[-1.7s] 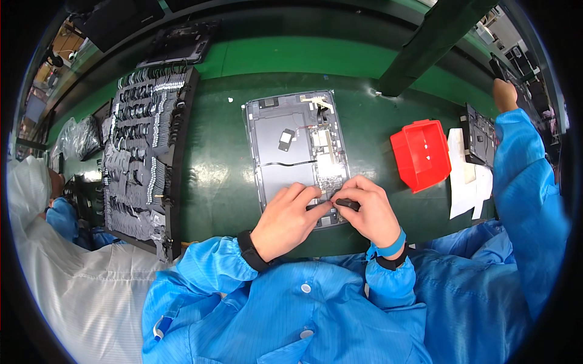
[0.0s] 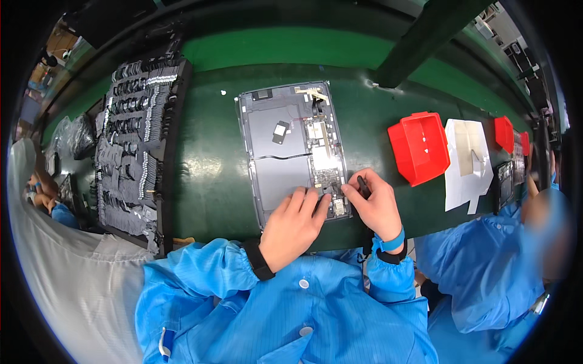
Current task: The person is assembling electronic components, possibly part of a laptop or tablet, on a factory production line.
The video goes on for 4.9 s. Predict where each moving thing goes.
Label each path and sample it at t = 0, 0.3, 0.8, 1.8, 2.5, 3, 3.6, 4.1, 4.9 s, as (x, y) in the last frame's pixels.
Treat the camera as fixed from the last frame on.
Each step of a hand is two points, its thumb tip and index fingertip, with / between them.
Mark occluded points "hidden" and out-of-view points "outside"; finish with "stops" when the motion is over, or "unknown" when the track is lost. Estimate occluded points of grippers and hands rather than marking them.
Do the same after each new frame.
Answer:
black tweezers: (363, 187) (355, 188) (365, 185) (386, 178) (377, 133) (334, 124) (368, 127) (352, 140) (350, 137)
small gray component with black cable: hidden hidden hidden (273, 147) (305, 112) (301, 109) (310, 112) (311, 133) (313, 133)
left hand: (311, 215)/(327, 196) (264, 191)/(271, 176) (140, 173)/(140, 163) (254, 153)/(256, 139) (305, 98)/(310, 93) (302, 93)/(306, 88) (313, 108)/(316, 102) (307, 145)/(309, 141) (310, 143)/(307, 140)

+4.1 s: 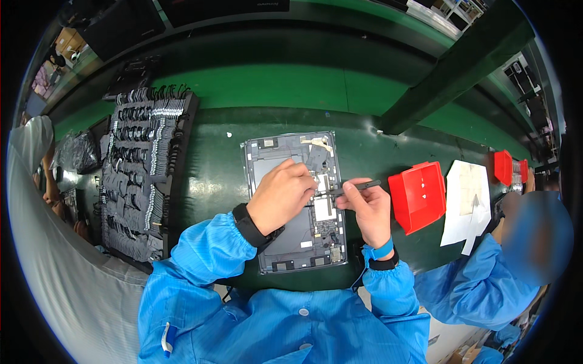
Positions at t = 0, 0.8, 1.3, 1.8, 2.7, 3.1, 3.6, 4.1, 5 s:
black tweezers: (353, 188) (352, 185) (352, 186) (354, 185) (360, 176) (363, 173) (362, 171) (363, 171) (364, 177)
small gray component with black cable: (314, 180) (316, 180) (318, 180) (318, 179) (326, 168) (326, 169) (325, 166) (325, 166) hidden
left hand: (310, 192)/(312, 188) (313, 190)/(311, 187) (315, 192)/(313, 187) (316, 190)/(313, 186) (322, 180)/(324, 174) (321, 180)/(324, 174) (321, 179)/(331, 171) stops

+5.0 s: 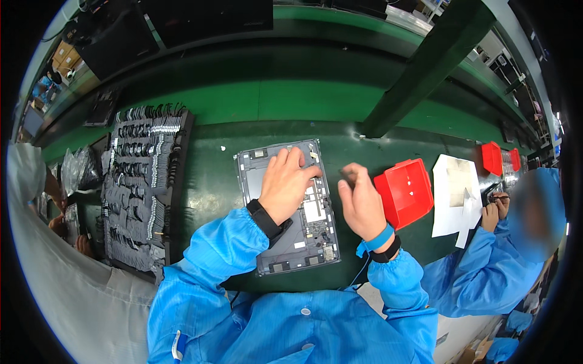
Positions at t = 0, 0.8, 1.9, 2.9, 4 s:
open gray tablet chassis: (288, 208) (288, 208) (289, 180) (222, 83) (222, 83)
black tweezers: (350, 179) (324, 180) (327, 207) (323, 201) (339, 136)
left hand: (309, 184)/(318, 175) (312, 182)/(319, 173) (240, 178)/(237, 161) (277, 105)/(283, 107) (340, 235)/(328, 212)
right hand: (345, 181)/(348, 172) (328, 184)/(328, 181) (318, 207)/(321, 192) (322, 181)/(313, 187) (342, 125)/(332, 124)

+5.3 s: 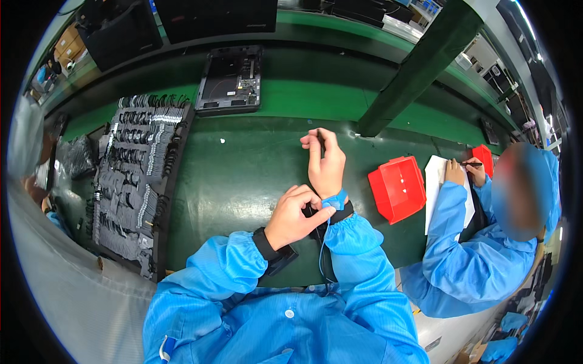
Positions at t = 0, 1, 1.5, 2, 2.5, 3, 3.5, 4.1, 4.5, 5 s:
black tweezers: (322, 146) (309, 154) (293, 162) (271, 179) (323, 149) (318, 158) (314, 170) (318, 168) (313, 168) (315, 165)
left hand: (327, 209)/(316, 210) (301, 170)/(304, 177) (333, 225)/(347, 216) (341, 229)/(355, 214) (310, 157)/(314, 150) (303, 169)/(300, 158) (303, 181)/(301, 173) (174, 214)/(175, 214) (127, 251)/(126, 257) (139, 268)/(137, 274)
right hand: (313, 138)/(313, 132) (301, 152)/(300, 155) (287, 161)/(294, 159) (294, 191)/(281, 172) (316, 147)/(310, 149) (320, 146)/(320, 151) (308, 161)/(308, 164) (308, 162)/(310, 164) (302, 163)/(305, 166) (305, 158)/(307, 162)

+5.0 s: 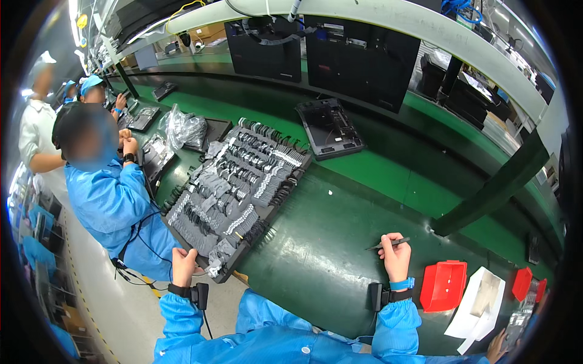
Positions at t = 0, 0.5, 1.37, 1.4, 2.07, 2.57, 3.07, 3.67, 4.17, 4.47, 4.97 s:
left hand: (193, 249)/(187, 252) (182, 237)/(181, 248) (379, 244)/(376, 236) (379, 244)/(376, 236) (382, 242)/(379, 236) (382, 240)/(378, 235) (383, 240)/(379, 236) (378, 240)/(375, 234) stops

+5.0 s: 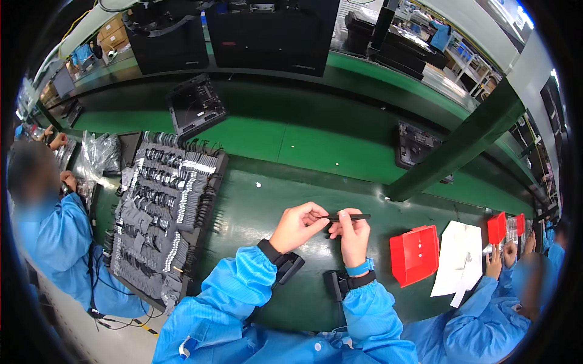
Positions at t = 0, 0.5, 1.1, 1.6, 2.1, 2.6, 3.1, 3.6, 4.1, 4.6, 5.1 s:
black tweezers: (344, 217) (320, 182) (291, 180) (324, 188) (446, 264) (350, 260) (349, 284) (348, 286) (348, 285) (376, 289) (369, 295)
open gray tablet chassis: (421, 150) (421, 150) (421, 150) (421, 150) (421, 150) (421, 150) (421, 150) (398, 142) (368, 133) (337, 202) (342, 259)
small white paper scrap: (259, 185) (259, 185) (259, 185) (281, 184) hidden hidden hidden hidden hidden hidden hidden
left hand: (326, 220)/(324, 215) (326, 236)/(312, 243) (304, 222)/(297, 232) (304, 220)/(295, 234) (297, 217)/(289, 236) (310, 195)/(296, 214) (356, 142)/(348, 147) (363, 139)/(351, 139) (312, 114)/(313, 111) (265, 142)/(273, 140) (298, 191)/(299, 183)
right hand: (343, 211)/(340, 211) (310, 182)/(310, 179) (284, 177)/(286, 177) (319, 186)/(320, 183) (448, 259)/(447, 258) (354, 252)/(348, 257) (349, 280)/(346, 280) (349, 281)/(347, 282) (349, 280)/(346, 281) (380, 279)/(371, 273) (360, 291)/(362, 282)

